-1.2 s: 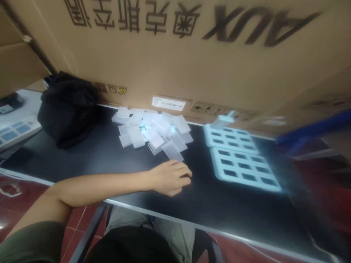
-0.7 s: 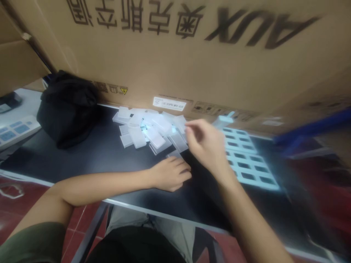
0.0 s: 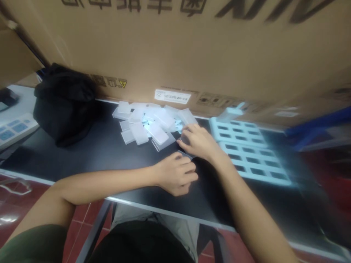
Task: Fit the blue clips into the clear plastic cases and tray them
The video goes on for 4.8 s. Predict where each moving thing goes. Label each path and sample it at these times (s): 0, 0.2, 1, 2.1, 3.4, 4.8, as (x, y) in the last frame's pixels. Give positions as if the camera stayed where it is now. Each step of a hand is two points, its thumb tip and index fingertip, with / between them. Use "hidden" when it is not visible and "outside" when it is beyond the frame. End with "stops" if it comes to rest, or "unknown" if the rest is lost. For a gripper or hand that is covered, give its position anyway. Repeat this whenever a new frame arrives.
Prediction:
clear plastic case: (184, 155) (184, 159) (176, 164) (172, 158) (189, 175) (257, 114)
blue slotted clip cap: hidden hidden hidden (175, 156) (197, 176) (286, 106)
blue stick clip: hidden hidden hidden hidden (176, 118) (306, 101)
clear plastic case: (185, 140) (189, 144) (200, 150) stops
left hand: (188, 183)/(189, 177) (179, 178)/(187, 167) (186, 175)/(183, 158) (183, 171)/(180, 146) (181, 174)/(200, 166) (184, 167)/(191, 163)
right hand: (180, 140)/(182, 139) (184, 141)/(182, 137) (189, 133)/(184, 127) (175, 151)/(179, 147) (183, 122)/(179, 120) (260, 109)/(283, 100)

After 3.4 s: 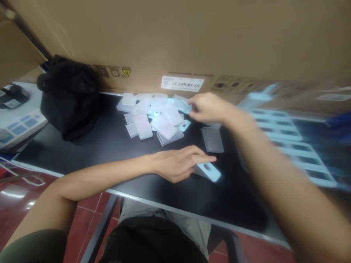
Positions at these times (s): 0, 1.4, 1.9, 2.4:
clear plastic case: (201, 171) (291, 98) (280, 104) (272, 109)
blue slotted clip cap: (210, 172) (336, 83) (277, 100) (278, 99)
blue stick clip: (185, 107) outside (293, 95) (291, 92)
left hand: (191, 170)/(215, 160) (194, 162)/(203, 158) (189, 165)/(194, 168) (187, 164)/(192, 167)
right hand: (193, 112)/(188, 111) (295, 90)/(331, 76) (250, 114)/(292, 95) (268, 110)/(304, 87)

